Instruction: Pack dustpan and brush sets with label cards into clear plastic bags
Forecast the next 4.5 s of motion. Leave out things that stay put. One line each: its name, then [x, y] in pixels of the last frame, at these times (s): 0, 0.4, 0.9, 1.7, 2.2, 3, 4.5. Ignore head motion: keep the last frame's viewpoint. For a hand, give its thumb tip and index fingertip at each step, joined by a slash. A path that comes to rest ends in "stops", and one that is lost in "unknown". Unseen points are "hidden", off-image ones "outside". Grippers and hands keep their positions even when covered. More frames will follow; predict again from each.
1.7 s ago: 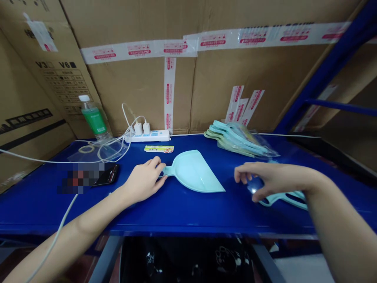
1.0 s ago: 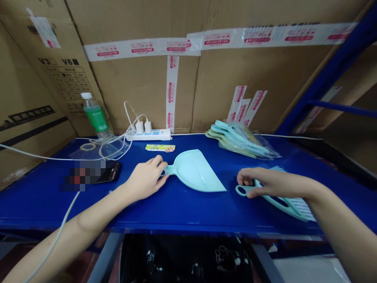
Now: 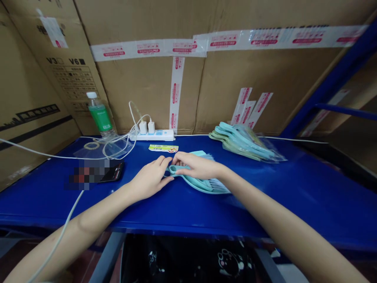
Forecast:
light blue dustpan: [199, 175] [196, 174] [197, 175] [198, 176] [197, 178] [193, 181] [190, 183]
light blue hand brush: [201, 178] [196, 172] [198, 174] [198, 175] [197, 176] [190, 179] [187, 181]
left hand: [171, 176]/[172, 165] [172, 176]/[172, 167] [173, 169]/[177, 171] [176, 169]/[180, 172] [176, 172]/[181, 172] [160, 164]/[170, 169] [168, 154]/[172, 161]
right hand: [174, 173]/[174, 169] [172, 172]/[168, 170] [176, 170]/[173, 172] [175, 169]/[177, 173] [176, 170]/[177, 173] [186, 161]/[183, 158] [177, 156]/[173, 156]

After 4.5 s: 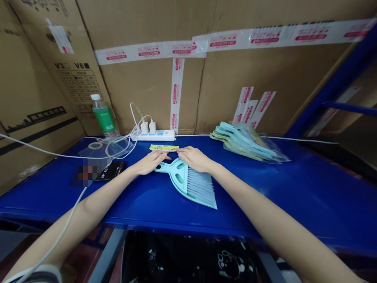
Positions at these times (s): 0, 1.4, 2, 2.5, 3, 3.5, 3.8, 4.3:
yellow printed label card: [164, 148] [195, 169] [196, 175] [197, 176] stops
left hand: [167, 154]/[172, 161] [167, 164]/[171, 169] stops
right hand: [177, 156]/[173, 156] [190, 176]/[186, 175] [193, 186]/[190, 162] [195, 195]/[189, 160] [194, 182]/[187, 159] [196, 184]/[190, 162] [194, 181]/[190, 160] [193, 178]/[190, 161]

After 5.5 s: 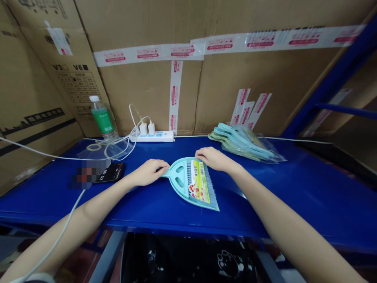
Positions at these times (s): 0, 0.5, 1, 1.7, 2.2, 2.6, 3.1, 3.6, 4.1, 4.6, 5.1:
clear plastic bag: [101, 155] [101, 155] [101, 155] [101, 155] [101, 155] [101, 155] [100, 155] [100, 155] [101, 156] [111, 155] [130, 152]
left hand: [169, 168]/[170, 175] [166, 166]/[167, 172] [166, 166]/[169, 171] [167, 166]/[171, 171] [160, 162]/[162, 165] [129, 153]/[131, 151] [128, 159]/[130, 161] [125, 159]/[127, 161] [134, 158]/[135, 161] [136, 159]/[141, 158] [149, 170]/[161, 161]
right hand: [198, 156]/[196, 163] [196, 153]/[196, 160] [194, 155]/[197, 161] [191, 163]/[190, 162] [194, 157]/[189, 160] stops

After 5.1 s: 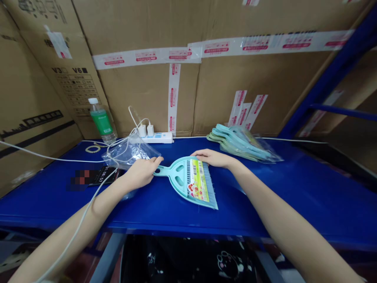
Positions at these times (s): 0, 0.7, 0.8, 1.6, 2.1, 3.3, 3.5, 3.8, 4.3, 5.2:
light blue dustpan: [189, 182] [199, 177] [199, 177] [203, 175] [206, 170] [204, 176] [204, 176] [204, 176] [198, 176] [191, 178]
light blue hand brush: [187, 180] [196, 175] [196, 175] [199, 173] [203, 168] [200, 174] [200, 174] [200, 174] [195, 175] [189, 176]
yellow printed label card: [198, 182] [207, 177] [208, 177] [212, 175] [215, 170] [213, 176] [213, 176] [212, 176] [208, 177] [200, 179]
clear plastic bag: [130, 154] [134, 153] [136, 154] [145, 166] [146, 169] [151, 179] [151, 179] [150, 174] [152, 174] [155, 173]
left hand: [149, 171]/[160, 162] [154, 169]/[166, 157] [156, 171]/[169, 159] [158, 188]/[169, 183] [160, 178]/[157, 178] [160, 179]/[156, 183] [159, 179]/[156, 183] [157, 172]/[155, 177] [160, 170]/[160, 173] [166, 168]/[163, 174]
right hand: [193, 159]/[187, 162] [201, 155]/[194, 159] [201, 155]/[195, 159] [204, 154]/[199, 158] [206, 148]/[201, 152] [204, 153]/[199, 159] [204, 153]/[199, 160] [203, 153]/[199, 159] [200, 153]/[196, 159] [197, 154]/[192, 159]

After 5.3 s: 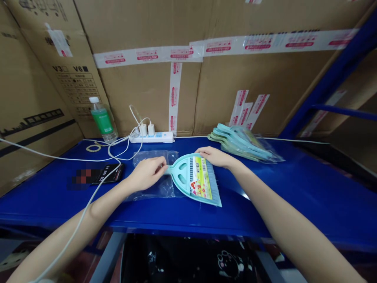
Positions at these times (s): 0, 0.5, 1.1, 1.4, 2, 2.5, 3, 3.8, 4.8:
light blue dustpan: [192, 178] [194, 176] [191, 179] [189, 180] [189, 181] [188, 183] [185, 181] [179, 173] [180, 173]
light blue hand brush: [190, 176] [191, 174] [189, 178] [187, 178] [187, 179] [185, 181] [183, 178] [177, 173] [178, 172]
yellow printed label card: [201, 178] [202, 177] [200, 180] [198, 180] [198, 182] [197, 184] [196, 182] [194, 177] [189, 174]
clear plastic bag: [155, 175] [152, 177] [161, 180] [165, 180] [169, 180] [168, 181] [168, 179] [166, 175] [168, 174]
left hand: [165, 166]/[162, 172] [133, 159]/[135, 159] [147, 161]/[148, 159] [150, 162]/[152, 161] [150, 166]/[157, 159] [151, 167]/[156, 159] [149, 165]/[153, 159] [144, 163]/[144, 171] [144, 164]/[144, 169]
right hand: [198, 154]/[192, 159] [200, 154]/[194, 159] [197, 154]/[192, 160] [195, 155]/[189, 161] [194, 158]/[188, 162] [192, 151]/[188, 163] [195, 149]/[191, 161] [192, 155]/[188, 155] [190, 157]/[192, 154]

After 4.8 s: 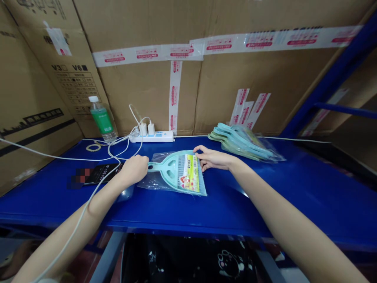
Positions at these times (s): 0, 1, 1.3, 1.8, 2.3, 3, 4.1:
light blue hand brush: [178, 171] [176, 171] [174, 172] [172, 173] [172, 175] [173, 175] [180, 164]
yellow printed label card: [190, 173] [188, 172] [186, 174] [183, 176] [182, 179] [184, 179] [183, 171]
clear plastic bag: [168, 173] [171, 172] [178, 174] [181, 178] [181, 179] [181, 180] [186, 175]
left hand: [144, 163]/[144, 169] [143, 162]/[143, 166] [140, 162]/[142, 164] [138, 161]/[141, 163] [138, 161]/[142, 163] [153, 160]/[154, 162] [162, 172]/[163, 174]
right hand: [190, 157]/[193, 153] [195, 167]/[197, 154] [199, 168]/[200, 154] [206, 173]/[203, 160] [207, 176]/[207, 165] [199, 163]/[196, 157] [209, 169]/[191, 158]

